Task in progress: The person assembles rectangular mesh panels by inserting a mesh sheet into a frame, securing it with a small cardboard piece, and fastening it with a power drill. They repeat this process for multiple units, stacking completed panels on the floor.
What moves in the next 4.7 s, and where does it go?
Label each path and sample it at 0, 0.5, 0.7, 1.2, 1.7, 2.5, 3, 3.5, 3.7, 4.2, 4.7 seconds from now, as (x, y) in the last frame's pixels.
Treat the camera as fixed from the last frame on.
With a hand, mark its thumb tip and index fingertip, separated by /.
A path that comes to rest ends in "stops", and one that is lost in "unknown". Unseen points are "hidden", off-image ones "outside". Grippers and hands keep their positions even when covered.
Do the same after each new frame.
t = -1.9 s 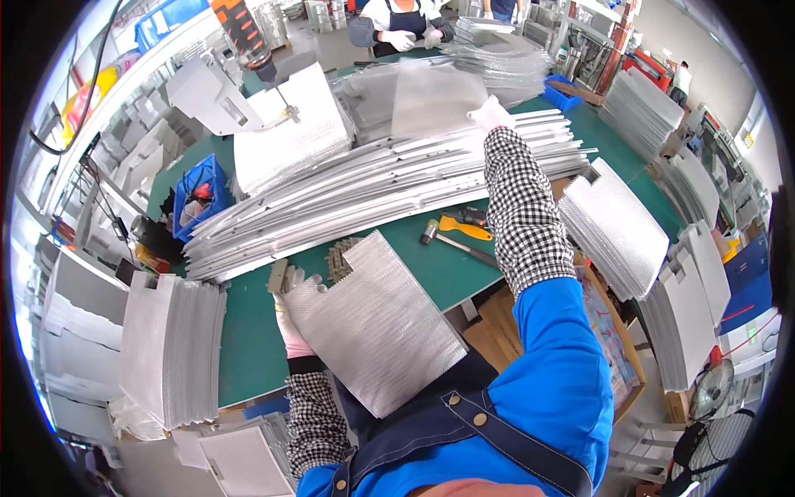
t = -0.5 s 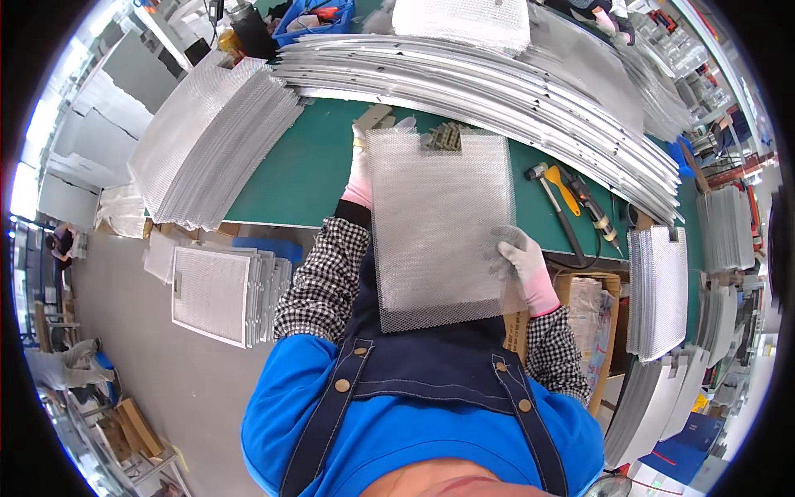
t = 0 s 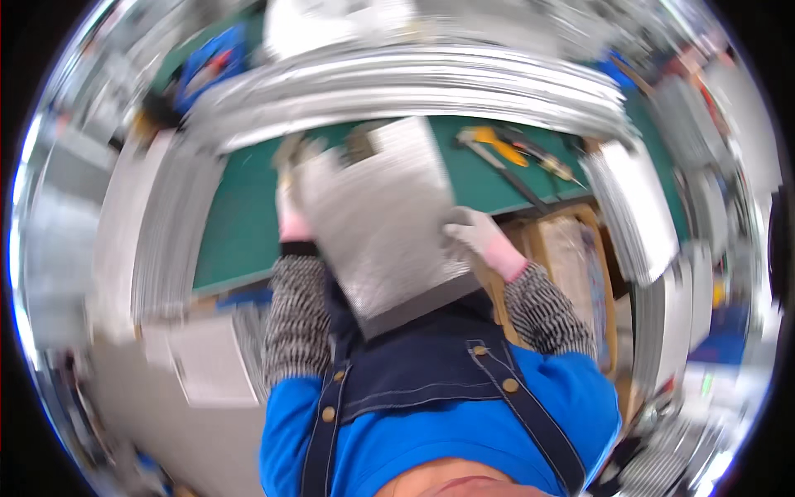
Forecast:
notched silver mesh panel: (383, 226) (388, 228) (387, 228) (387, 229) (388, 227) (384, 221) (379, 227) (382, 226) (381, 224) (340, 216) (414, 269)
shiny expanded metal mesh sheet: (640, 206) (636, 198) (632, 196) (631, 198) (628, 203) (691, 156) (384, 235) (386, 231) (381, 228) hidden hidden
left hand: (285, 165)/(306, 151) (287, 166)/(316, 143) (287, 167)/(314, 144) (287, 162)/(316, 143) (286, 162)/(316, 147) (276, 161)/(305, 143) (266, 164)/(318, 140) (269, 163)/(322, 142) (262, 164)/(312, 142) (180, 177)/(202, 148) (322, 288)/(381, 212)
right hand: (448, 229)/(443, 223) (620, 207)/(638, 184) (623, 207)/(641, 183) (629, 204)/(638, 186) (603, 200)/(618, 181) (719, 192)/(730, 186) (445, 192)/(435, 176) (452, 193)/(445, 177) (455, 193)/(458, 156) (419, 236)/(412, 211) (474, 251)/(456, 227)

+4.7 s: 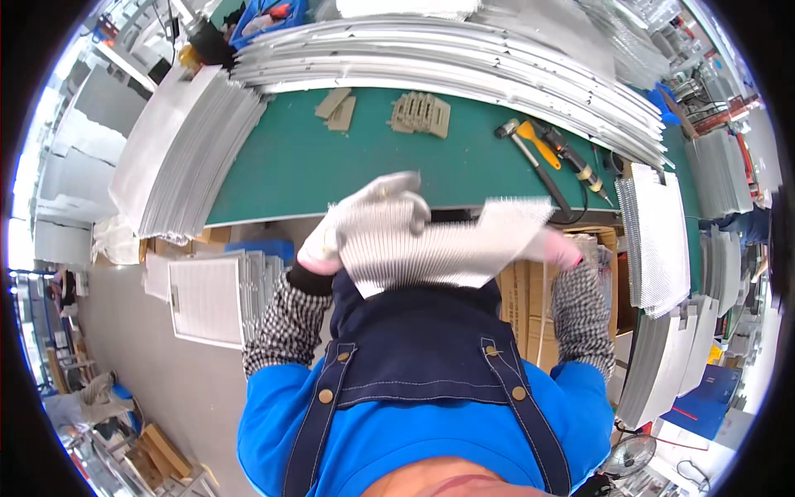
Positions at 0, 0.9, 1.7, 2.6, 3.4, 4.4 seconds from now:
notched silver mesh panel: (435, 248) (426, 223) (424, 226) (422, 213) (428, 222) (407, 186)
small tan rectangular insert: (437, 117) (450, 115) (424, 140) (420, 126) (442, 151) (391, 130)
left hand: (339, 236)/(417, 178) (362, 146)/(398, 128) (392, 150)/(390, 110) (389, 135)/(390, 114) (411, 172)/(426, 142) (367, 110)/(371, 102)
right hand: (495, 249)/(483, 219) (470, 120)/(463, 113) (449, 139)/(444, 133) (452, 140)/(437, 116) (462, 152)/(462, 147) (580, 106)/(573, 91)

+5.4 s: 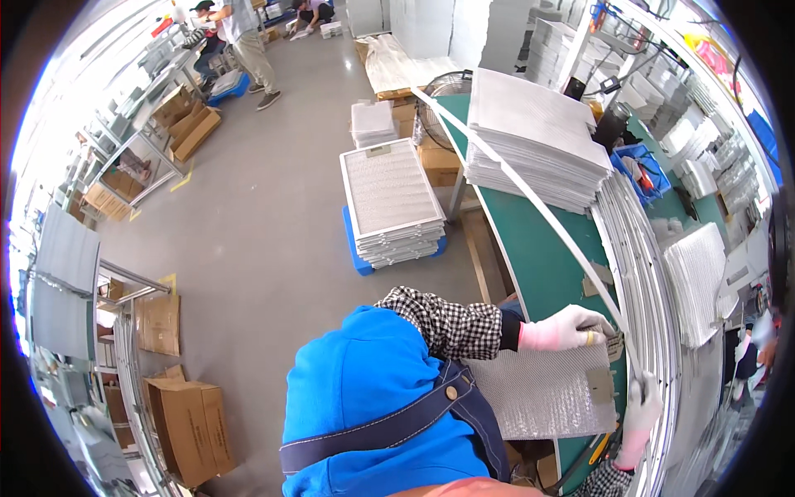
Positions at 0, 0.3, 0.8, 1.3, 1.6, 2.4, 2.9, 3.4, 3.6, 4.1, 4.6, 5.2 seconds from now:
notched silver mesh panel: (547, 391) (547, 385) (557, 387) (561, 396) (557, 390) (550, 373) (539, 344) (590, 354) (602, 353) (609, 363) (611, 366) (647, 400)
small tan rectangular insert: (600, 385) (599, 376) (596, 384) (592, 393) (588, 383) (581, 354) (556, 296) (648, 330) (666, 345) (680, 349) (691, 333) (726, 387)
long aluminum frame strip: (565, 236) (558, 240) (584, 321) (592, 347) (590, 341) (577, 319) (557, 276) (651, 288) (674, 300) (692, 310) (699, 290) (747, 338)
left hand: (600, 339)/(609, 333) (599, 332)/(601, 326) (597, 358)/(607, 339) (591, 351)/(602, 334) (584, 333)/(594, 315) (572, 327)/(570, 309) (544, 276)/(537, 266) (640, 280)/(628, 267) (604, 308)/(597, 302) (589, 314)/(587, 309) (576, 316)/(586, 307) (595, 338)/(602, 326)
right hand: (637, 386)/(643, 375) (610, 351)/(613, 347) (597, 389)/(606, 372) (601, 410)/(604, 402) (604, 434)/(608, 427) (604, 406)/(611, 402) (543, 392)/(554, 382) (593, 413)/(593, 401) (597, 419)/(594, 408) (603, 430)/(610, 421) (614, 437)/(629, 431) (624, 477)/(636, 464)

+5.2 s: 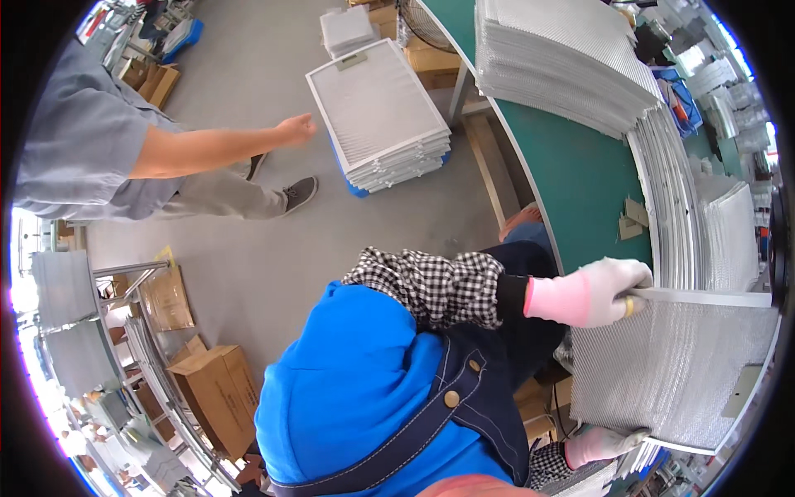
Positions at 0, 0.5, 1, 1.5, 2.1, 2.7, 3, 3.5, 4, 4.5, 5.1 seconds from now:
notched silver mesh panel: (671, 373) (674, 386) (686, 375) (701, 385) (537, 341) (524, 303) (530, 307) (542, 312) (537, 305) (533, 307) (543, 310)
small tan rectangular insert: (742, 390) hidden hidden hidden hidden (468, 245) (474, 244) hidden hidden hidden hidden
long aluminum frame strip: hidden hidden hidden (756, 296) (590, 234) (539, 182) (604, 297) (586, 193) (549, 176) (551, 177) (589, 193)
left hand: (632, 306)/(640, 290) (616, 319)/(623, 306) (607, 309)/(621, 286) (651, 324)/(659, 300) (623, 317)/(629, 302) (592, 289)/(595, 276) (597, 304)/(596, 290) (608, 312)/(611, 292) (604, 320)/(607, 307) (606, 331)/(606, 316) (602, 344)/(608, 327)
right hand: (637, 439)/(649, 423) (634, 439)/(652, 438) (656, 448)/(669, 433) (689, 457)/(707, 448) (607, 346)/(606, 336) (604, 306)/(604, 305) (608, 311)/(605, 312) (615, 361)/(612, 358) (615, 340)/(614, 340) (612, 353)/(612, 358) (606, 373)/(602, 376)

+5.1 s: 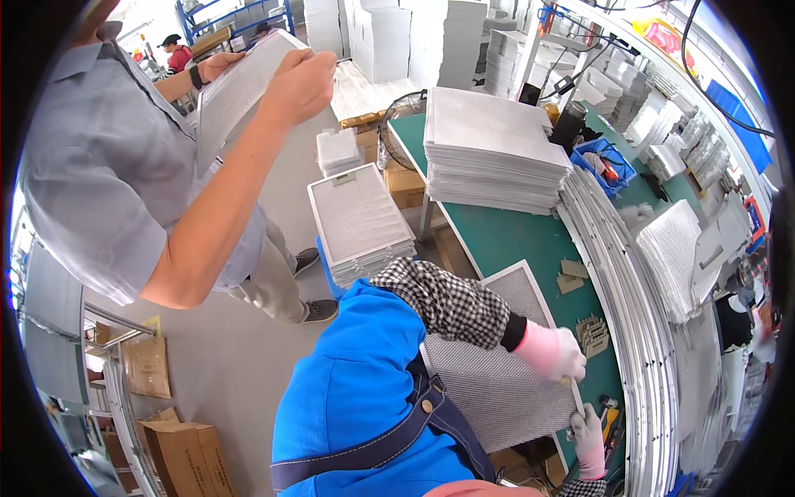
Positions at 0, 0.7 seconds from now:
left hand: (561, 387)/(565, 372) (568, 421)/(569, 404)

